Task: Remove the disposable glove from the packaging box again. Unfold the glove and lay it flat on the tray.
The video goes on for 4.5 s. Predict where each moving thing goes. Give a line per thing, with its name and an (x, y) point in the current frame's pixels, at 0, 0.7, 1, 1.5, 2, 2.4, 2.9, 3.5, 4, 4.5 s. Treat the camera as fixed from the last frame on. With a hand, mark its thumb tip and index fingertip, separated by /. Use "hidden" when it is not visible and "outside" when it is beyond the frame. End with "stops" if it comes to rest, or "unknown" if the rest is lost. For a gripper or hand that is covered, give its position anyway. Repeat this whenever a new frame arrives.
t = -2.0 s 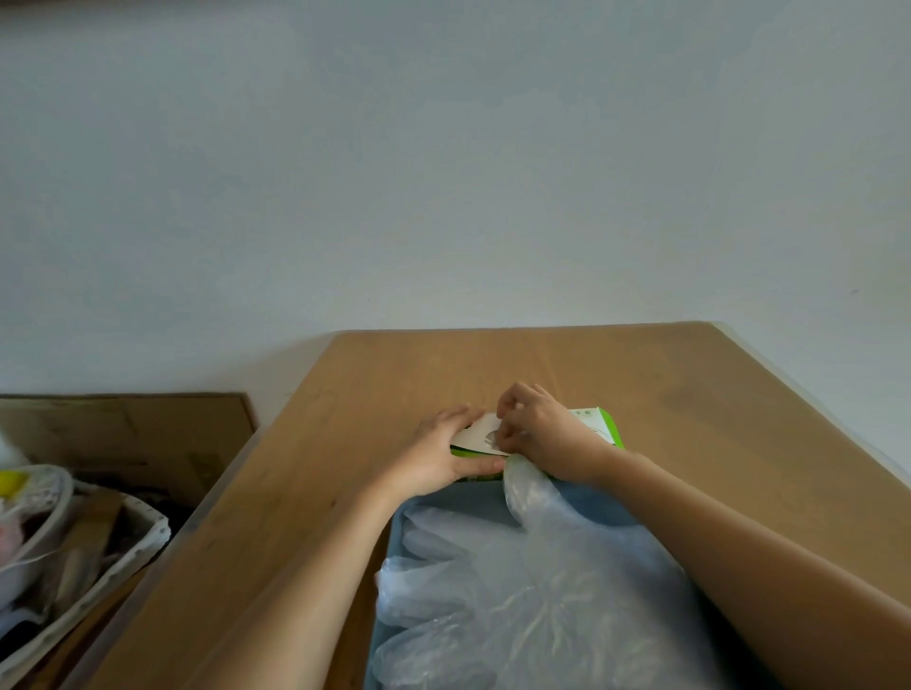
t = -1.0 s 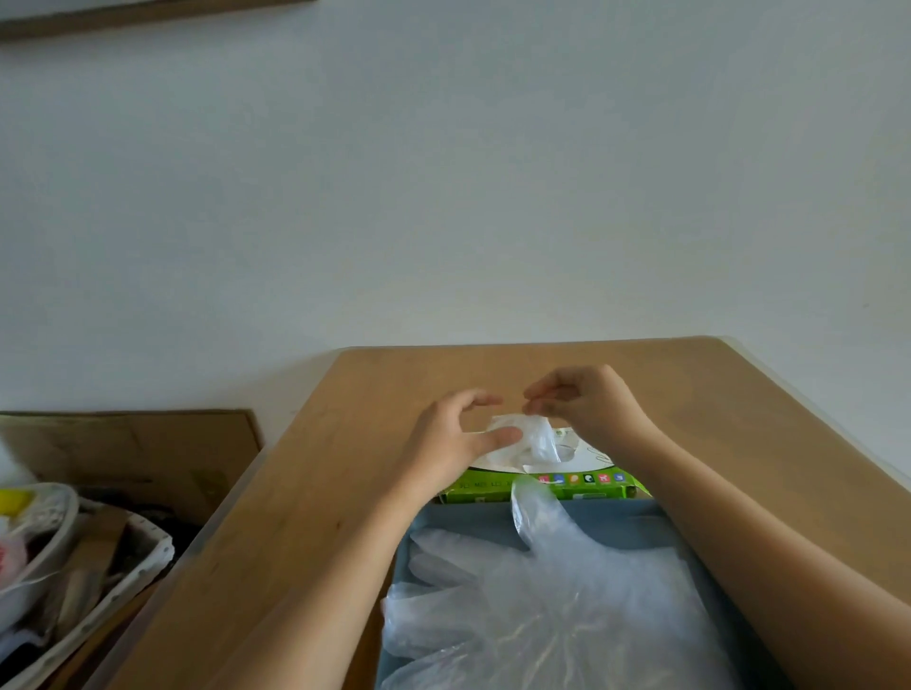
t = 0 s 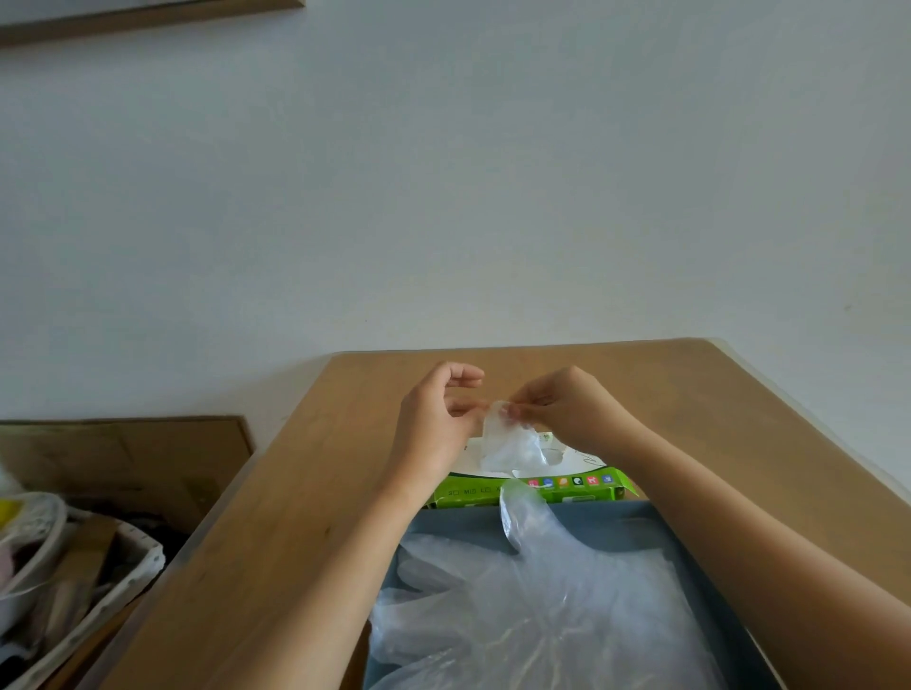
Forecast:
green and white glove box: (532, 472) (533, 468) (537, 468) (534, 501) stops
clear plastic glove: (508, 440) (531, 412) (567, 382) (670, 409) (596, 490) (484, 546) (505, 599) (529, 605) (530, 609) (540, 615)
left hand: (487, 405)/(481, 379) (529, 470)/(495, 495) (526, 465)/(489, 486) (546, 418)/(544, 364) (546, 445)/(541, 482) (495, 506)/(490, 490) (508, 513)/(508, 518) (582, 647)/(573, 576) outside/(544, 559) (512, 635)/(490, 536)
right hand: (500, 409)/(508, 422) (565, 359)/(553, 374) (627, 294)/(607, 308) (606, 261)/(600, 288) (712, 338)/(674, 369) (571, 497)/(554, 531) (620, 570)/(641, 606) (625, 571)/(647, 610) (570, 665)/(535, 573) (668, 663)/(612, 565)

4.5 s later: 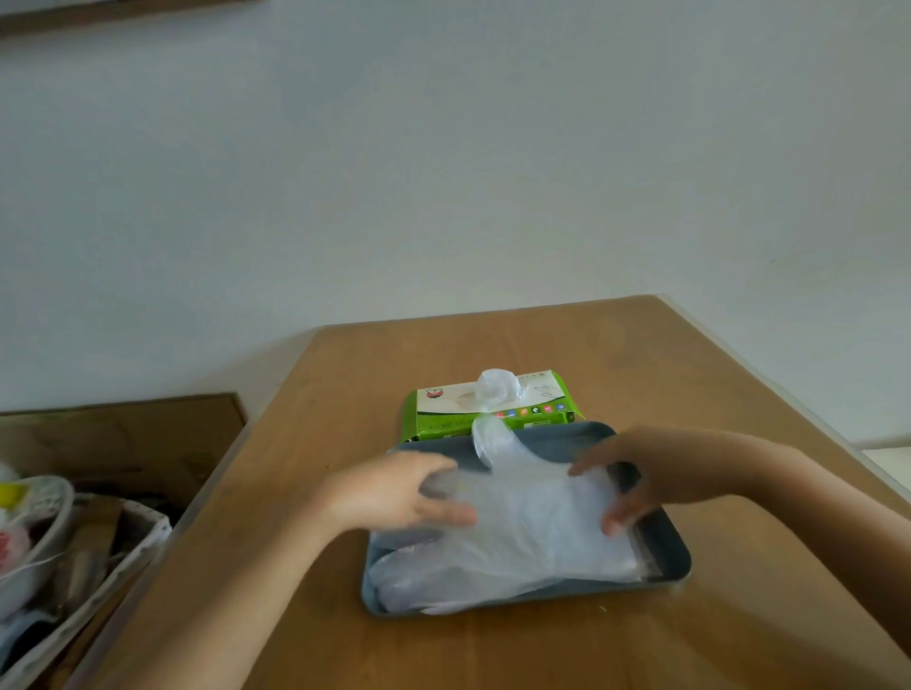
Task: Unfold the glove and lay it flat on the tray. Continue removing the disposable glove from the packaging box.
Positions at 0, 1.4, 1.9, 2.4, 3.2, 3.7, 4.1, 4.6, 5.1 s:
green and white glove box: (488, 407) (492, 406) (499, 404) (507, 403) (488, 409) stops
clear plastic glove: (497, 387) (495, 375) (504, 374) (532, 335) (642, 347) (585, 377) (452, 396) (445, 414) (537, 447)
left hand: (479, 515)/(463, 455) (468, 370)/(461, 378) (491, 380)/(476, 389) (489, 402)/(477, 411) (591, 271)/(610, 308) (513, 331)/(518, 349) (445, 342)/(428, 351) (438, 392)/(401, 395) (498, 410)/(522, 416)
right hand: (596, 524)/(559, 466) (516, 327)/(505, 334) (511, 341)/(516, 351) (576, 261)/(557, 271) (560, 222)/(558, 237) (580, 254)/(590, 282) (526, 309)/(534, 315) (468, 367)/(495, 408) (563, 415)/(515, 395)

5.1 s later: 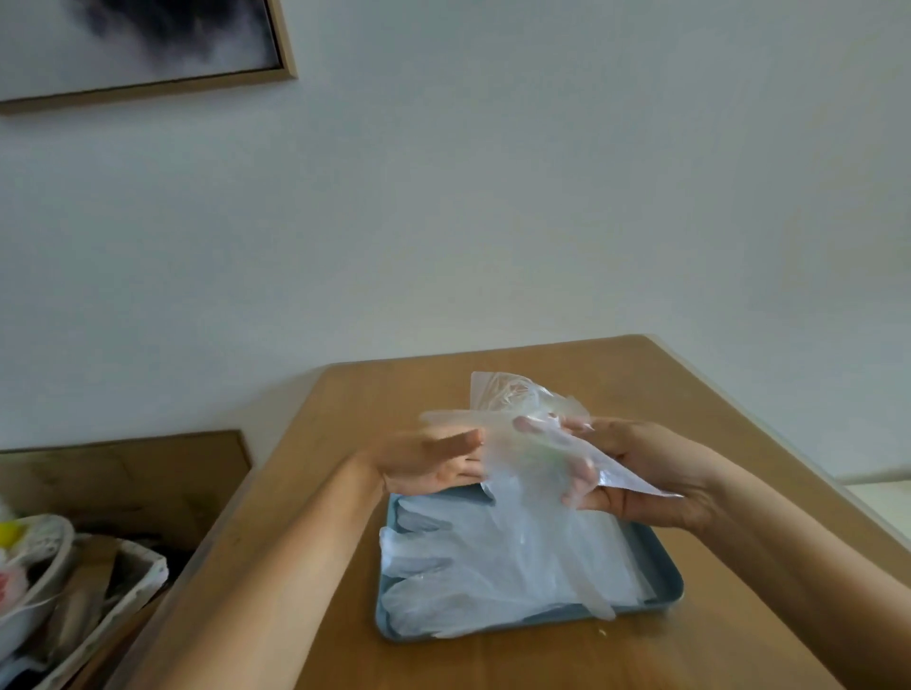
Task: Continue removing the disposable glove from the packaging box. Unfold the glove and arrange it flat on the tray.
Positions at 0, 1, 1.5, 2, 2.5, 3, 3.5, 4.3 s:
green and white glove box: (491, 443) (491, 443) (491, 443) (491, 443) (491, 443) (508, 439) (499, 434) (510, 462)
clear plastic glove: (538, 477) (499, 543) (521, 544) (498, 549) (504, 551) stops
clear plastic glove: (520, 396) (520, 396) (520, 396) (520, 396) (520, 396) (520, 396) (493, 340) (558, 420)
left hand: (502, 441)/(523, 448) (427, 475)/(412, 471) (528, 578)/(515, 568) (529, 545)/(505, 525) (523, 586)/(496, 497) (484, 443)/(471, 419) (485, 456)/(470, 427) (509, 411)/(522, 401)
right hand: (560, 445)/(518, 428) (574, 505)/(583, 521) (588, 475)/(609, 491) (511, 556)/(485, 501) (550, 607)/(496, 529) (514, 413)/(532, 366) (503, 340)/(515, 352) (599, 350)/(570, 370)

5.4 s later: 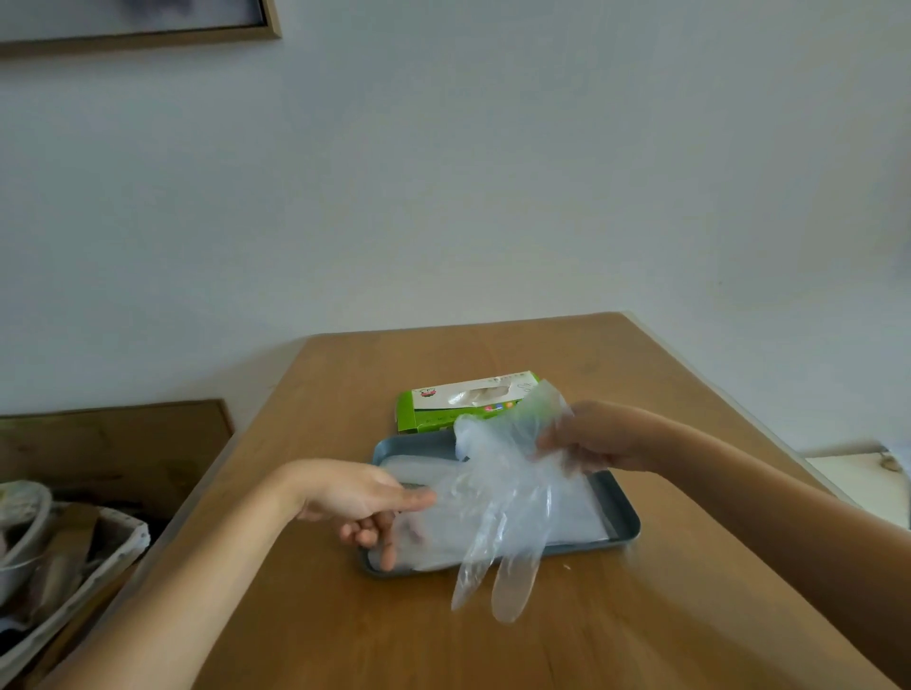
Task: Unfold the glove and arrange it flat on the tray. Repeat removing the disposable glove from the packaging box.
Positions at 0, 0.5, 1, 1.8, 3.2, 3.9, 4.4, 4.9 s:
green and white glove box: (467, 403) (467, 403) (467, 403) (467, 403) (457, 386) (480, 389) (486, 378) (486, 378)
clear plastic glove: (510, 491) (453, 414) (468, 471) (493, 492) (496, 504) stops
clear plastic glove: hidden hidden hidden hidden (468, 401) (508, 308) (502, 358) (470, 432)
left hand: (443, 493)/(425, 544) (398, 307)/(469, 332) (436, 431)/(446, 423) (507, 518)/(500, 463) (458, 407)/(443, 378) (462, 401)/(446, 378) (490, 312)/(488, 337) (510, 360)/(508, 365)
right hand: (539, 448)/(542, 455) (457, 348)/(411, 340) (520, 412)/(505, 388) (544, 472)/(555, 404) (473, 395)/(472, 395) (545, 276)/(534, 280) (529, 322)/(528, 330) (549, 288)/(507, 323)

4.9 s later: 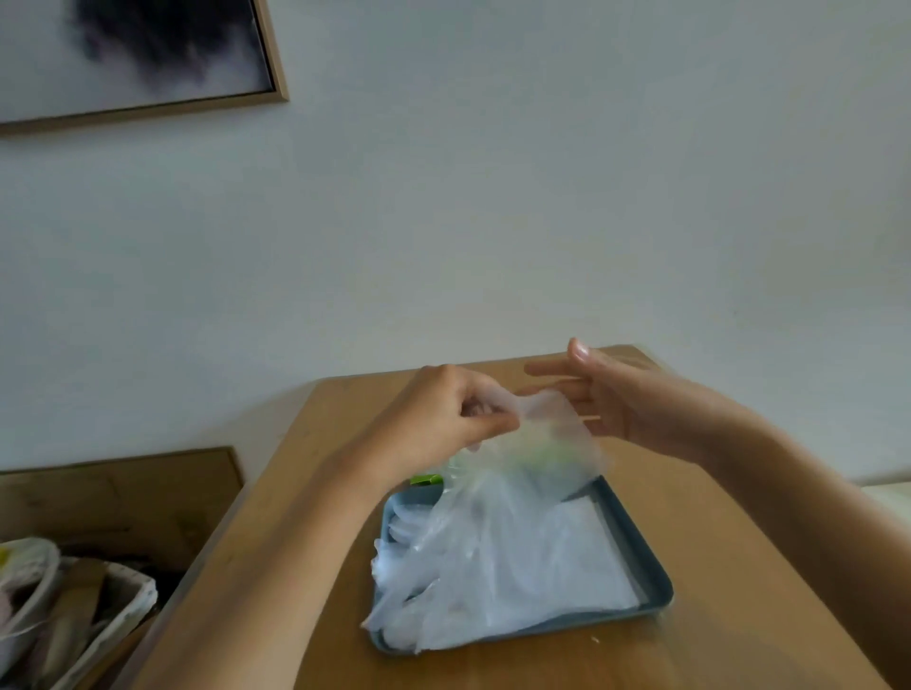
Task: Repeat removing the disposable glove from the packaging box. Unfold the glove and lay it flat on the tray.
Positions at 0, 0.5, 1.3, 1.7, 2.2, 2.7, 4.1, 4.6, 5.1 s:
green and white glove box: (491, 462) (491, 462) (491, 462) (491, 462) (491, 462) (491, 462) (503, 447) (480, 458) (480, 458)
clear plastic glove: (484, 498) (435, 538) (499, 556) (506, 561) (524, 557) (507, 563) (513, 570) stops
clear plastic glove: hidden hidden hidden hidden hidden hidden (497, 423) (492, 367) (495, 441)
clear plastic glove: hidden hidden hidden hidden hidden hidden hidden (522, 388) (503, 454)
left hand: (523, 418)/(521, 424) (504, 471)/(487, 475) (477, 513)/(471, 513) (494, 434)/(493, 436) (534, 565)/(527, 509) (481, 607)/(453, 505) (486, 460)/(475, 430) (469, 388)/(502, 392) (508, 374)/(490, 398)
right hand: (560, 347)/(517, 376) (485, 500)/(492, 457) (571, 531)/(596, 556) (583, 538)/(609, 553) (549, 506)/(556, 489) (597, 594)/(559, 508) (502, 389)/(501, 393) (540, 352)/(521, 360) (543, 391)/(524, 417)

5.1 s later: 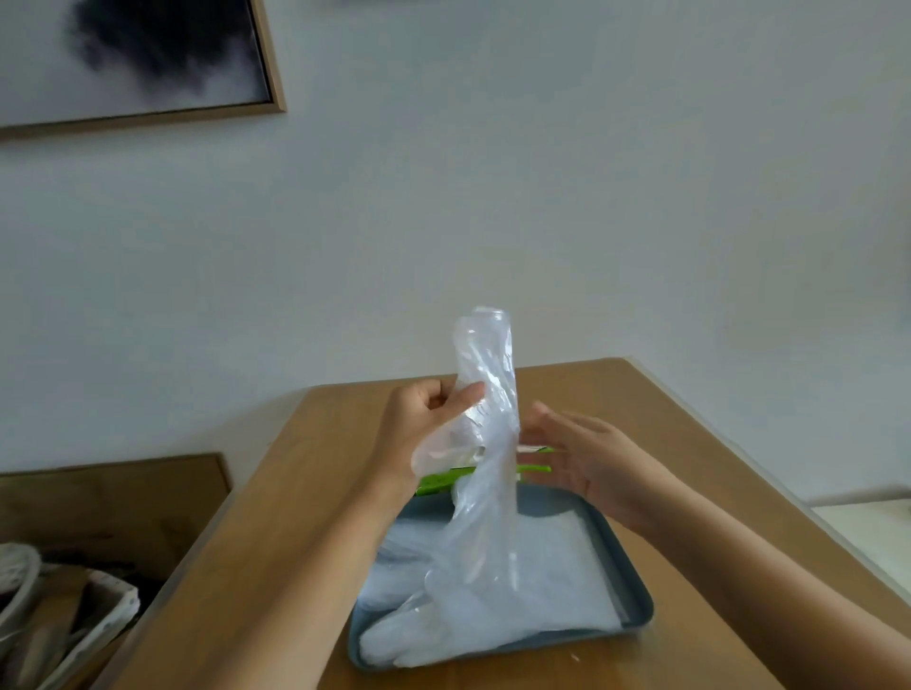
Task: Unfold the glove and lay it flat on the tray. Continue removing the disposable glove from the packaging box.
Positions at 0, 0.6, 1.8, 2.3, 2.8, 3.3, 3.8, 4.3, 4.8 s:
clear plastic glove: (478, 455) (501, 468) (507, 452) (513, 480) (501, 489) (444, 457) (436, 476) (491, 577) (512, 572)
clear plastic glove: (484, 469) (560, 460) (622, 490) stops
left hand: (493, 388)/(475, 411) (468, 413)/(477, 411) (505, 393)/(510, 420) (494, 519)/(495, 549) (469, 648)/(467, 609) (414, 583)/(443, 585) (432, 484)/(452, 492) (421, 535)/(417, 504) (520, 586)/(509, 521)
right hand: (527, 405)/(509, 430) (525, 417)/(544, 430) (588, 358)/(597, 341) (524, 412)/(522, 423) (507, 415)/(507, 426) (443, 389)/(442, 405) (495, 419)/(495, 440) (558, 510)/(576, 519) (541, 535)/(555, 486)

